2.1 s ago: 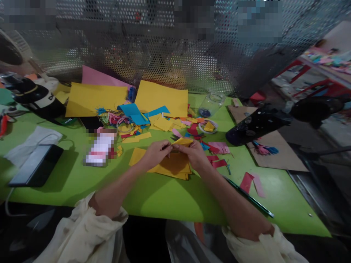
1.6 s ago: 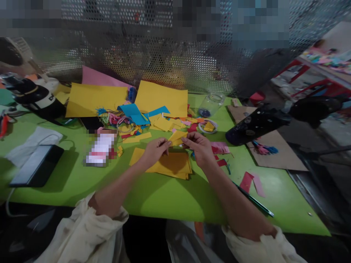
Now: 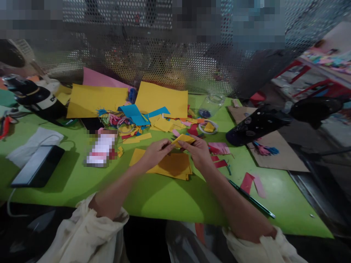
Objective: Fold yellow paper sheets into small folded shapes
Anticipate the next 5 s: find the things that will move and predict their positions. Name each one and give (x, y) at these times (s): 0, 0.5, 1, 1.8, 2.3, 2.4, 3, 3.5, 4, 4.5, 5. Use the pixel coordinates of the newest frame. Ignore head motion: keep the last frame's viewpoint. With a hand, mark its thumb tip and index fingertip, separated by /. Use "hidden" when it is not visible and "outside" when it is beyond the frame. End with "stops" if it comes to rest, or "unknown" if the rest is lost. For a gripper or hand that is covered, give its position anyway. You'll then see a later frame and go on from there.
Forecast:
small folded yellow paper: (183, 141) (182, 143) (179, 139) (183, 139) (182, 138) (183, 139) (185, 139) (179, 134) (180, 135) (183, 142) (182, 147)
right hand: (178, 142)/(180, 140) (174, 146)/(177, 143) (185, 136)/(185, 137) (177, 141)/(179, 141) (180, 139)/(181, 138) (178, 141)/(180, 139) (175, 143)/(178, 143) (184, 138)/(187, 138) (184, 137)/(187, 135) (178, 139)/(183, 138) (177, 142)/(181, 141)

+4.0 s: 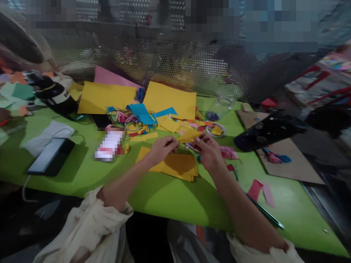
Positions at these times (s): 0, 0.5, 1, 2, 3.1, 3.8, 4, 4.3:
small folded yellow paper: (189, 136) (191, 144) (190, 149) (178, 144) (178, 144) (178, 140) (179, 142) (181, 144)
left hand: (179, 142)/(177, 148) (183, 147)/(178, 152) (183, 150)/(177, 155) (182, 141)/(176, 146) (184, 144)/(179, 147) (183, 145)/(176, 148) (181, 146)/(173, 149) (180, 149)/(171, 152)
right hand: (194, 138)/(196, 137) (187, 140)/(191, 139) (186, 143)/(190, 142) (187, 147)/(181, 145) (184, 146)/(186, 147) (181, 145)/(183, 149) (180, 147)/(184, 149) (182, 145)/(187, 152)

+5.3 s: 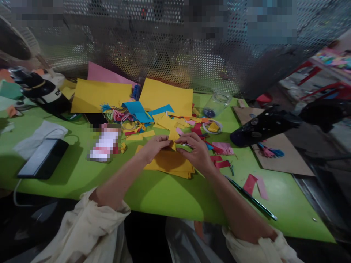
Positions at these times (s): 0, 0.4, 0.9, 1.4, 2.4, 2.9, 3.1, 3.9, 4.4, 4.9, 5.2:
small folded yellow paper: (173, 138) (177, 137) (180, 141) (180, 142) (179, 141) (169, 133) (171, 139) (174, 145) (175, 141) stops
left hand: (177, 143)/(172, 145) (180, 144)/(177, 146) (174, 147)/(171, 151) (177, 143)/(172, 148) (176, 141)/(174, 144) (165, 129)/(162, 133) (169, 133)/(163, 136) (177, 138)/(171, 141) (176, 137)/(171, 141) (174, 140)/(175, 143) (174, 140)/(174, 144)
right hand: (177, 146)/(175, 143) (179, 142)/(181, 144) (176, 145)/(181, 142) (180, 142)/(183, 141) (175, 145)/(178, 147) (176, 144)/(180, 148) (179, 144)/(177, 140) (177, 150)/(171, 149) (174, 145)/(176, 147) (176, 142)/(180, 145) (177, 143)/(181, 145)

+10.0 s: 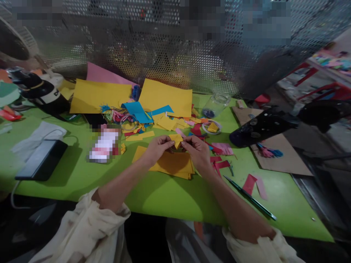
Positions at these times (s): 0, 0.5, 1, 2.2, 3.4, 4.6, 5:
left hand: (178, 141)/(173, 145) (174, 141)/(173, 145) (175, 143)/(174, 147) (177, 141)/(169, 146) (177, 144)/(173, 149) (174, 141)/(168, 148) (173, 141)/(179, 134)

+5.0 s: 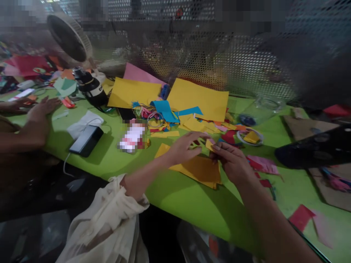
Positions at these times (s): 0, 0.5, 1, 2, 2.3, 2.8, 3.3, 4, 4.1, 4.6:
small folded yellow paper: (210, 145) (207, 147) (207, 149) (206, 148) (187, 133) (205, 148) (206, 146) (190, 138) (186, 136) (177, 127)
left hand: (202, 146)/(210, 139) (204, 148)/(202, 150) (206, 148)/(201, 152) (205, 146)/(195, 150) (188, 133)/(182, 138) (205, 145)/(195, 150) (204, 146)/(197, 151) (192, 137)/(185, 144) (185, 134)/(179, 140) (181, 127)/(177, 129)
right hand: (211, 147)/(214, 152) (210, 148)/(210, 149) (208, 150)/(209, 152) (209, 148)/(208, 154) (196, 161)/(201, 155) (207, 149)/(211, 153) (210, 147)/(213, 153) (200, 158)/(203, 153) (198, 164)/(202, 157) (201, 158)/(205, 162)

